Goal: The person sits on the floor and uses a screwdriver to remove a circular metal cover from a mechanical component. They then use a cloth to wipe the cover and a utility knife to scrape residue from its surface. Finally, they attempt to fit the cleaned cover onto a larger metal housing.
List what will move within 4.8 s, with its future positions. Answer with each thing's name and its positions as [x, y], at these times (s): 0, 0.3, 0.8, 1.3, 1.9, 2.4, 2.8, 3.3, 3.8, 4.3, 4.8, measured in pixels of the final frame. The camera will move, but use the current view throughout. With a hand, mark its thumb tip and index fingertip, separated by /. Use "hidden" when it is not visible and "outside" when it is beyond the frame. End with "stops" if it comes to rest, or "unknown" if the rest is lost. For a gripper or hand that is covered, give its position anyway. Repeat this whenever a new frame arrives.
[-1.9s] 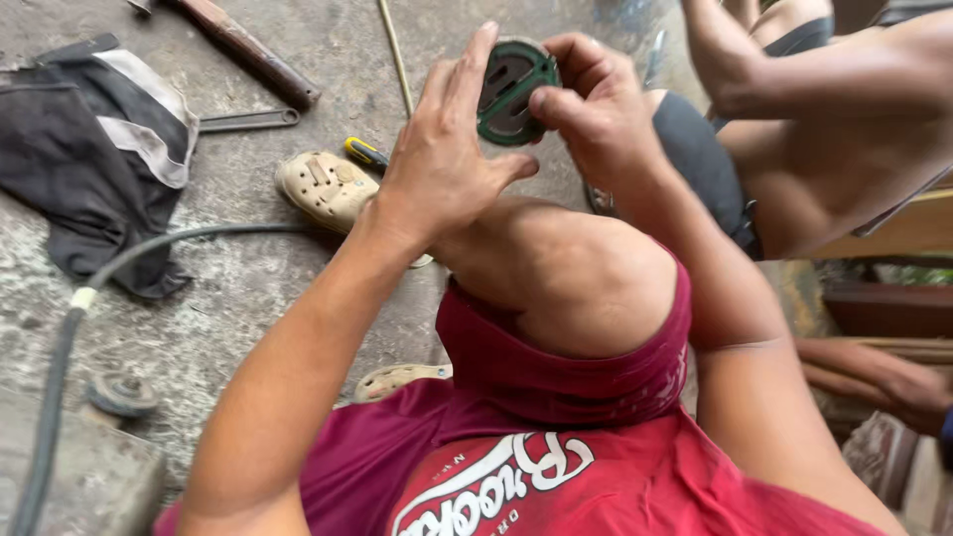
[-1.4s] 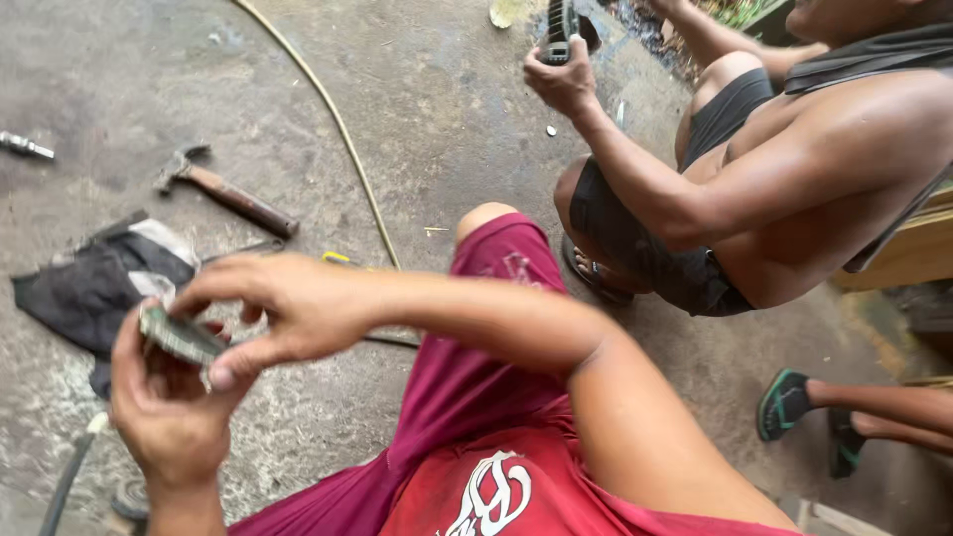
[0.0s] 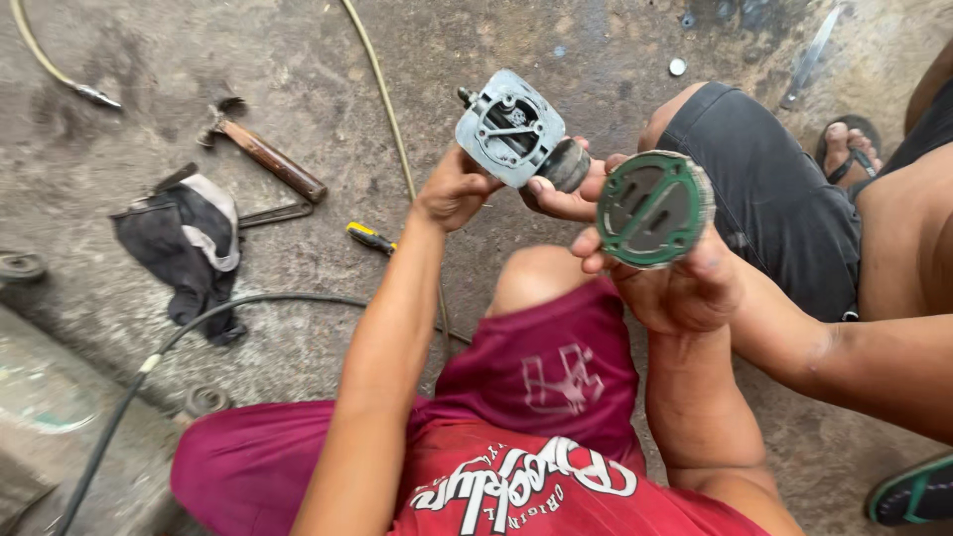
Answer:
round metal valve plate with green gasket: [652, 208] [630, 213] [486, 169] [444, 171] [455, 177] [461, 172] [462, 171] [450, 179] [445, 193] [447, 194] [449, 183]
finned metal cylinder head housing: [515, 132] [542, 121] [401, 164] [413, 178] [417, 185] [426, 183] [425, 181] [402, 186] [373, 197] [376, 197] [387, 194]
left hand: [489, 179]/[508, 112] [515, 162]/[548, 102] [368, 213]/[391, 101] [412, 215]/[401, 135] [411, 211]/[411, 141] [419, 217]/[415, 140] [411, 220]/[414, 139] [382, 221]/[402, 146] [347, 248]/[388, 156] [348, 250]/[382, 159] [365, 232]/[397, 154]
right hand: [701, 257]/[619, 176] [684, 254]/[606, 181] [498, 222]/[494, 108] [446, 215]/[447, 121] [464, 219]/[462, 133] [463, 216]/[469, 125] [468, 217]/[473, 123] [455, 224]/[459, 126] [453, 243]/[451, 139] [456, 245]/[460, 148] [451, 227]/[455, 133]

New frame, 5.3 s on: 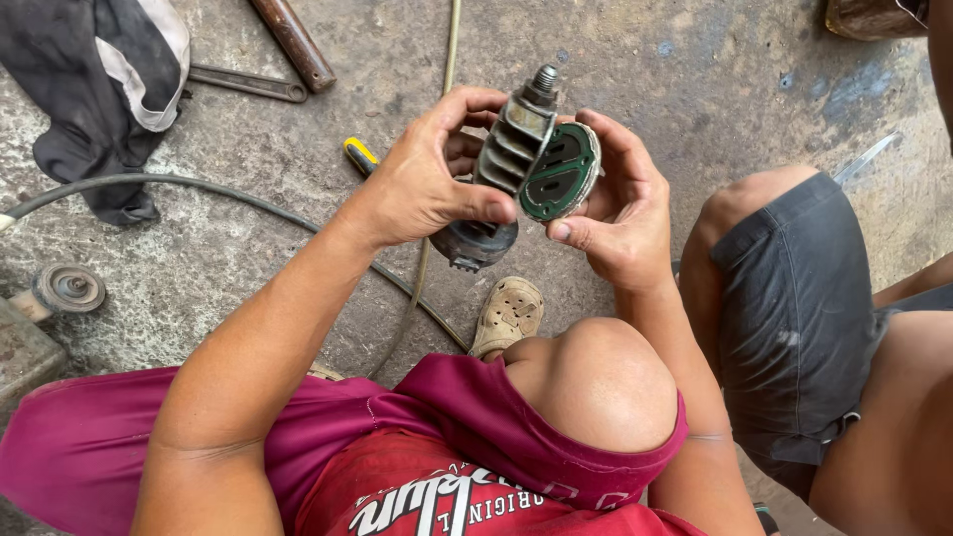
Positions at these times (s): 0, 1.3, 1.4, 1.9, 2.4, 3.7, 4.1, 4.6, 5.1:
round metal valve plate with green gasket: [560, 171] [567, 255] [557, 249] [533, 240] [537, 229] [131, 123] [117, 149] [121, 85] [115, 90]
finned metal cylinder head housing: [509, 161] [528, 80] [495, 83] [514, 8] [595, 76] hidden hidden hidden outside
yellow and black screwdriver: [365, 161] [365, 161] [365, 161] [365, 161] [365, 161] [365, 161] [400, 162] outside outside
left hand: [508, 218]/[512, 103] [483, 37]/[531, 59] [456, 39]/[497, 55] [534, 41]/outside [602, 42]/[611, 58] [119, 125]/[104, 105] [119, 146]/[111, 131] [132, 89]/[113, 81] [133, 92]/[103, 84]
right hand: [551, 230]/[587, 111] [838, 95]/[774, 53] outside [706, 151]/[630, 173] [655, 148]/[567, 159] [277, 97]/[319, 47] [381, 142]/[406, 113] outside outside

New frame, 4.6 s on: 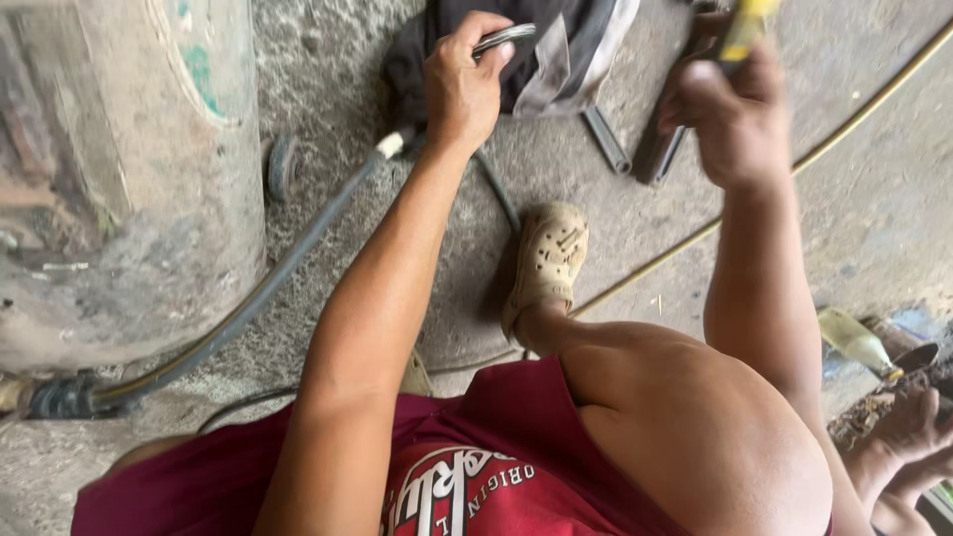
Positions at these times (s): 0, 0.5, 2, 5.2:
yellow and black screwdriver: [744, 30] outside outside hidden
left hand: [507, 47]/[503, 29] [505, 51]/[496, 27] [517, 55]/[510, 34] [495, 27]/[493, 33]
right hand: [692, 72]/[704, 33] outside [569, 12]/outside unknown

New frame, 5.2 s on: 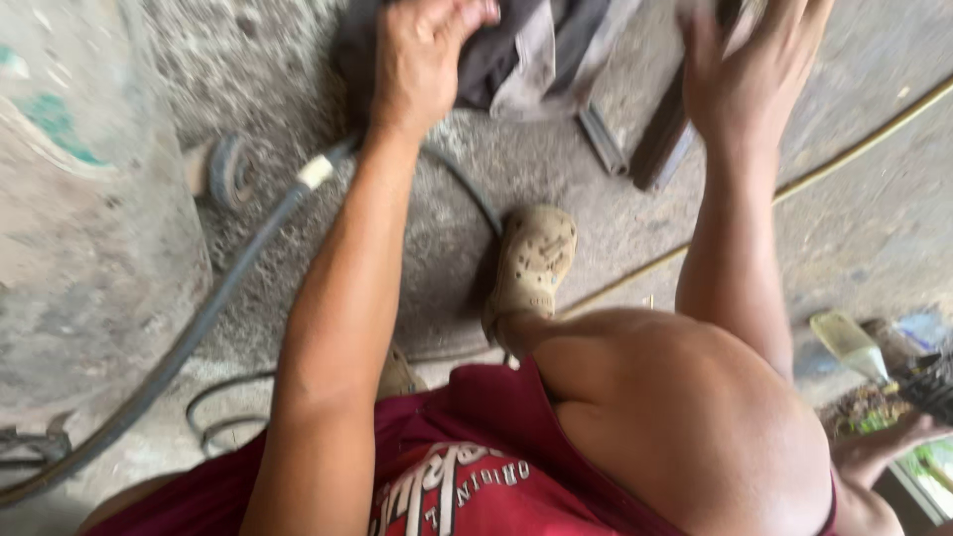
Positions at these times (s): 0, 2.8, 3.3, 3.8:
claw hammer with wooden handle: [688, 97] [843, 130] [644, 30] [566, 83]

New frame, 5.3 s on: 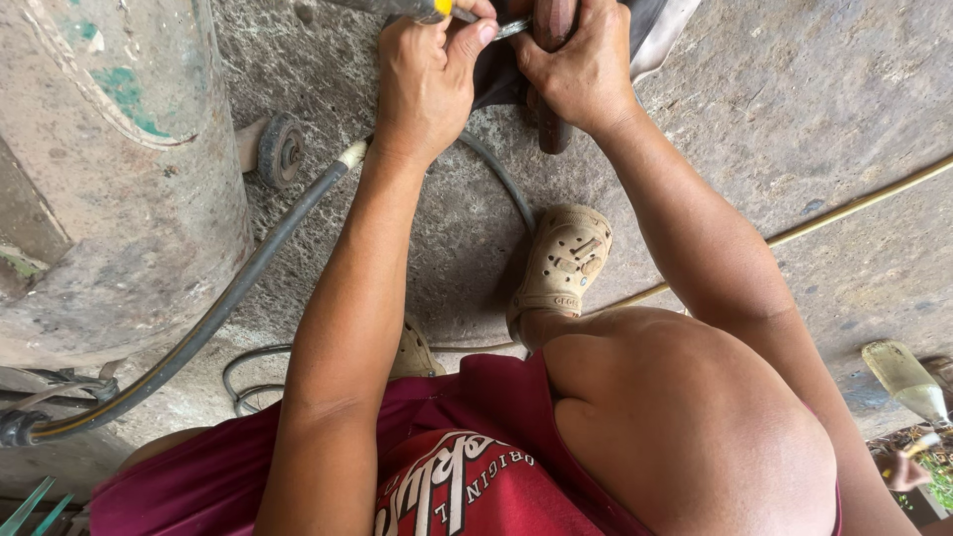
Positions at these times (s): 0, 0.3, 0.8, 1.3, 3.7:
round metal valve plate with green gasket: [509, 30] [514, 28] [502, 9] [508, 9] [506, 29]
yellow and black screwdriver: [424, 7] [448, 5] outside outside hidden
claw hammer with wooden handle: [554, 45] [555, 40] [545, 31] [563, 32] [554, 72]
right hand: [517, 28]/[550, 27] [522, 31]/[536, 22] [515, 19]/[544, 17] [538, 25]/[561, 8] [516, 36]/[536, 31]

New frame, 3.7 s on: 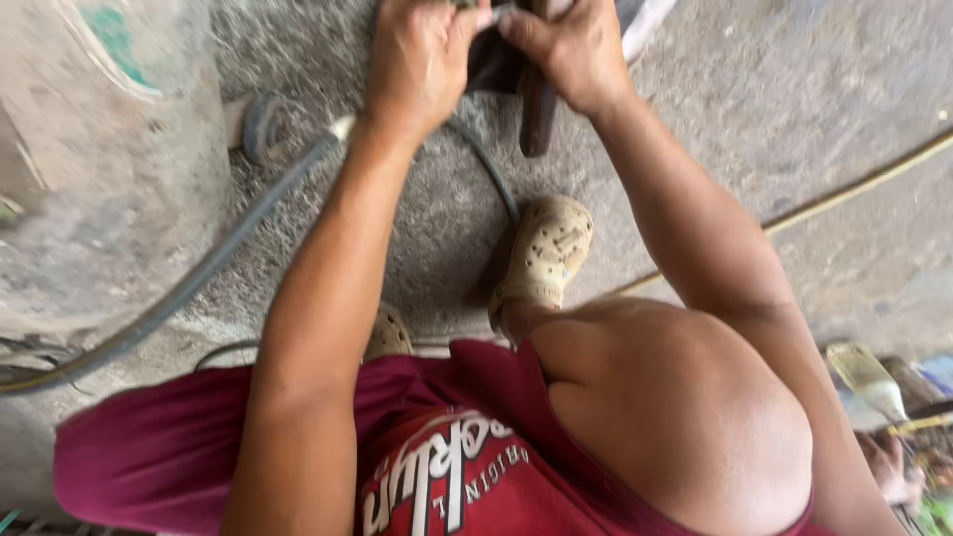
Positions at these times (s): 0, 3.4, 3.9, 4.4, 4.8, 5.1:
yellow and black screwdriver: hidden outside outside outside outside [405, 20]
claw hammer with wooden handle: [542, 60] hidden hidden outside [553, 38] [554, 53]
left hand: [483, 6]/[478, 9] outside unknown
right hand: [506, 23]/[525, 19] outside/[702, 8] unknown

